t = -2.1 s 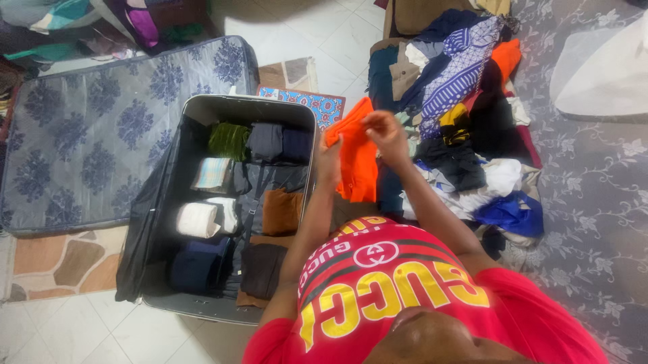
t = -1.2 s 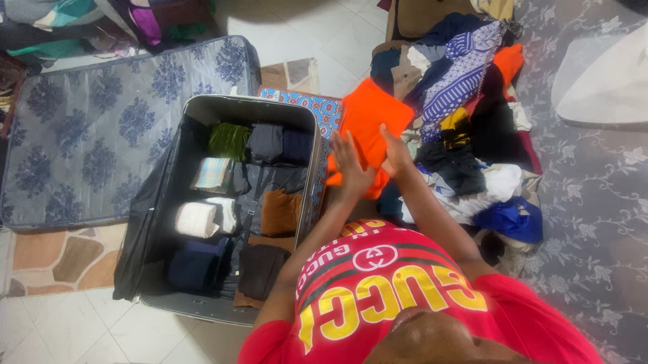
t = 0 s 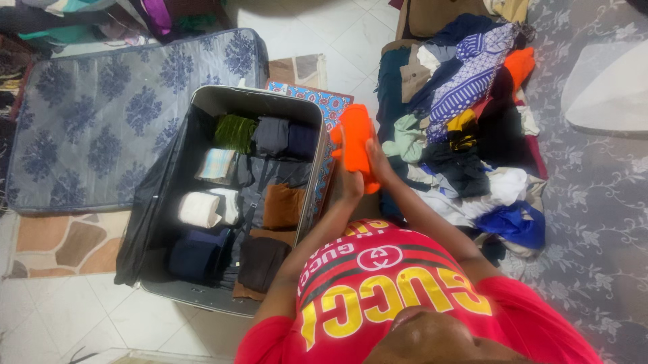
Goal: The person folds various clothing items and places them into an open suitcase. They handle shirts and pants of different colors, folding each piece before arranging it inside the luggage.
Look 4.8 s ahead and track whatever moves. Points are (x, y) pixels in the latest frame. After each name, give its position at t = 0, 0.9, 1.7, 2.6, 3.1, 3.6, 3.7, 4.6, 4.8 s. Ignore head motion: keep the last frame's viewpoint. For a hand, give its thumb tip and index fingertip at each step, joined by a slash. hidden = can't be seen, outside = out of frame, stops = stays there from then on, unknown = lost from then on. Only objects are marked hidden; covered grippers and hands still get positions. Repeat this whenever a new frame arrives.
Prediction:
bright orange garment: (355, 142) (367, 129) (351, 140) (278, 186) (278, 206) (282, 203) (285, 203) (280, 214) (280, 214)
left hand: (357, 153)/(346, 140) (366, 144)/(331, 144) (350, 154)/(339, 146) (281, 193)/(281, 192) (282, 203)/(282, 205) (279, 201)/(276, 185) (282, 202)/(279, 187) (287, 197)/(288, 192) (295, 197)/(296, 192)
right hand: (367, 139)/(365, 120) (398, 139)/(391, 129) (373, 155)/(375, 144) (338, 174)/(341, 165) (331, 181)/(330, 178) (336, 180)/(335, 176) (338, 181)/(337, 177) (364, 172)/(360, 169) (386, 172)/(382, 169)

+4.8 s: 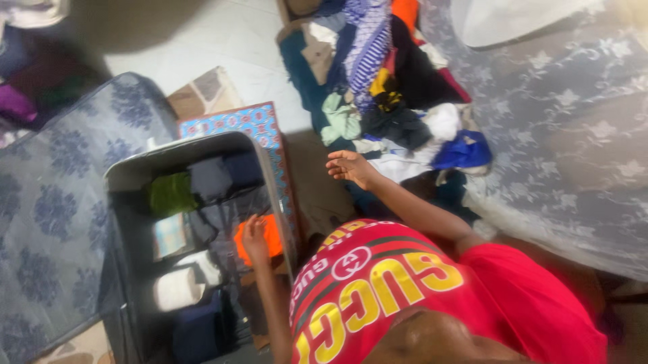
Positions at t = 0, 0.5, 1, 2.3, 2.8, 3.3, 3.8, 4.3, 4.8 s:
black pants with gold buckle: (417, 73) (417, 73) (417, 73) (464, 42) (439, 64) (394, 104) (300, 103) (302, 156) (316, 174)
left hand: (258, 221)/(257, 214) (308, 222)/(302, 212) (301, 242)/(292, 238) (300, 239)/(295, 236) (317, 169)/(309, 153) (365, 75)/(333, 39) (280, 37)/(284, 35) (218, 89)/(225, 82) (188, 145)/(197, 134)
right hand: (336, 160)/(331, 157) (417, 113)/(413, 113) (434, 65)/(439, 63) outside unknown

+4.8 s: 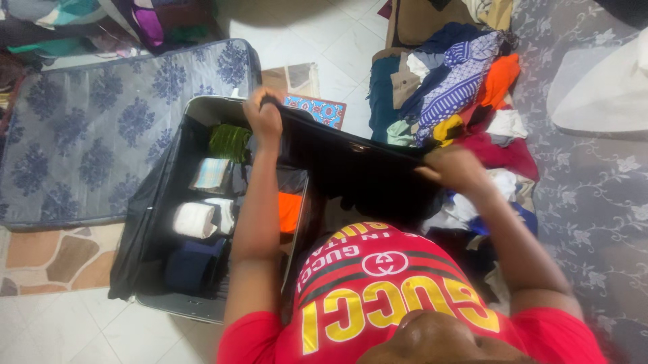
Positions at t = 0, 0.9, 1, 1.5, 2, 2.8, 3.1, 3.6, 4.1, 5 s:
black pants with gold buckle: (359, 174) (377, 175) (375, 167) (375, 153) (360, 142) (360, 155) (364, 155) (369, 145) (358, 140) (382, 124)
left hand: (270, 105)/(280, 99) (300, 126)/(306, 131) (307, 118)/(312, 128) (365, 115)/(372, 107) (347, 113)/(348, 102) (329, 118)/(335, 113) (326, 122)/(332, 117) (359, 122)/(360, 116) (345, 118)/(348, 109) (390, 158)/(357, 125)
right hand: (419, 172)/(433, 166) (452, 127)/(457, 118) (447, 115)/(454, 108) (373, 114)/(377, 112) (392, 113)/(388, 99) (387, 130)/(393, 123) (395, 123)/(401, 111) (378, 118)/(385, 107) (384, 116)/(389, 96) (396, 113)/(379, 111)

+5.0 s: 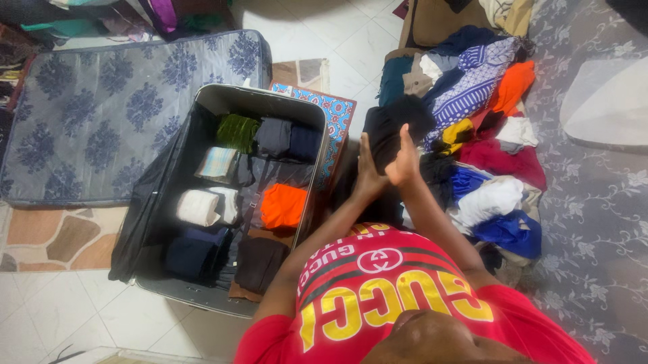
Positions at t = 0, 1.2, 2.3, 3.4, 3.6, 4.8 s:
black pants with gold buckle: (390, 136) (354, 140) (359, 140) (380, 152) (380, 165) (356, 145)
left hand: (395, 171)/(364, 136) (371, 148)/(362, 126) (348, 154)/(353, 144) (352, 138)/(346, 118) (368, 153)/(360, 136) (349, 161)/(347, 149)
right hand: (405, 127)/(387, 123) (359, 156)/(372, 140) (377, 151)/(377, 141) (413, 146)/(399, 140) (414, 145)/(395, 138) (377, 149)/(362, 143)

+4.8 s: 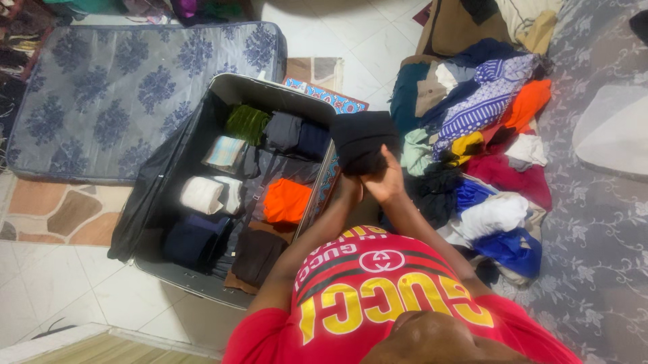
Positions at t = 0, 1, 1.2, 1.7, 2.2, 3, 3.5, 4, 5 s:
black pants with gold buckle: (364, 142) (367, 135) (366, 131) (358, 138) (304, 140) (278, 150) (288, 156) (291, 170) (291, 170)
left hand: (356, 158)/(354, 146) (370, 161)/(354, 130) (388, 165)/(377, 134) (350, 152)/(341, 144) (299, 156)/(302, 150) (226, 220)/(228, 219) (241, 215)/(244, 214) (259, 200)/(260, 198) (357, 201)/(359, 200)
right hand: (385, 147)/(370, 140) (364, 173)/(380, 142) (386, 157)/(380, 148) (382, 149)/(370, 144) (314, 153)/(318, 140) (282, 143)/(298, 138) (280, 173)/(282, 161) (309, 170)/(307, 166) (509, 191)/(516, 187)

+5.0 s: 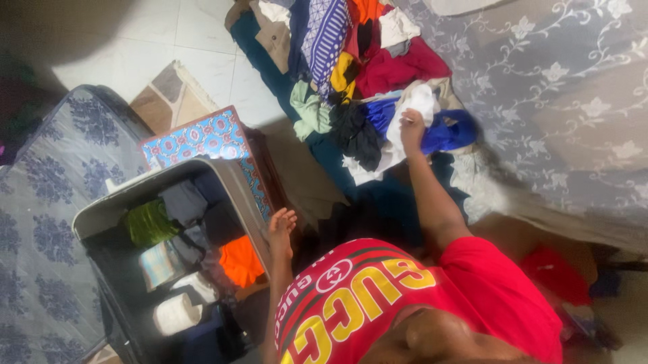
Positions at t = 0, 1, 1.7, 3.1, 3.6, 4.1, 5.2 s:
light gray garment: (399, 48) (399, 48) (401, 79) (243, 140) (256, 135) (262, 137) (249, 153)
small white cloth: (398, 27) (398, 27) (399, 55) (344, 124) stops
left hand: (283, 215)/(286, 209) (293, 232)/(291, 227) (302, 218)/(299, 212) (195, 176)/(199, 161) (214, 181)/(222, 175) (222, 187)/(214, 171) (183, 206)/(164, 192)
right hand: (401, 110)/(404, 102) (410, 26)/(416, 16) (413, 46)/(417, 36) (230, 145)/(227, 140) (239, 138)/(235, 117) (263, 139)/(253, 121) (273, 144)/(248, 128)

